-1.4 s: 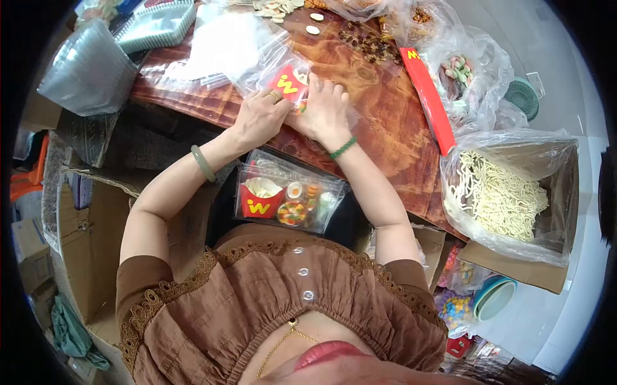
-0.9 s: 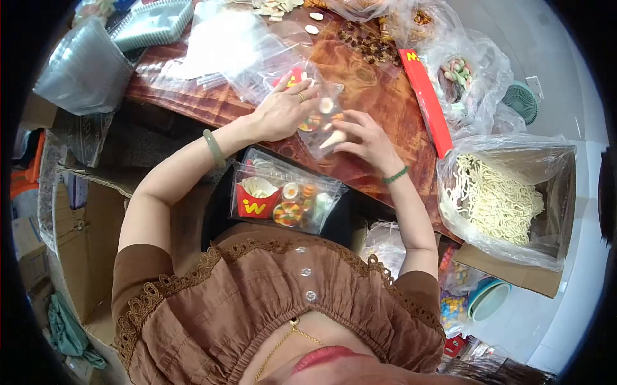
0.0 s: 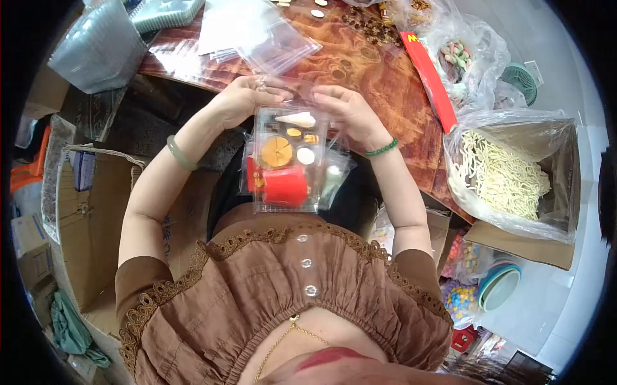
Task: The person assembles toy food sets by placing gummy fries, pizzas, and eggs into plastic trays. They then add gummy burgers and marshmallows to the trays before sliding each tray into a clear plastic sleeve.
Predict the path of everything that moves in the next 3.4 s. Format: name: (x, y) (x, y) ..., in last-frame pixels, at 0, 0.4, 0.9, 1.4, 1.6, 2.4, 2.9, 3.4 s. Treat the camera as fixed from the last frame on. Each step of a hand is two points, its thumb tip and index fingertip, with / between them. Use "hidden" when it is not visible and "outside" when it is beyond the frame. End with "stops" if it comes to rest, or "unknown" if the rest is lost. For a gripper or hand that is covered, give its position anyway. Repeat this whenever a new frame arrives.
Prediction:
toy food tray in a clear plastic sleeve: (290, 159) (289, 157) (287, 155) (290, 152) (286, 153) (280, 154) (281, 158) (324, 164)
left hand: (279, 95)/(287, 86) (271, 86)/(279, 88) (272, 91)/(279, 87) (269, 101)/(270, 92) (257, 118)/(252, 118) (249, 117)/(251, 106) (263, 127)/(267, 106) (309, 254)/(337, 259)
right hand: (317, 96)/(316, 94) (328, 70)/(334, 69) (281, 72)/(282, 69) (351, 87)/(343, 82) (327, 114)/(327, 113) (318, 113)/(312, 114) (331, 127)/(327, 123) (364, 135)/(335, 136)

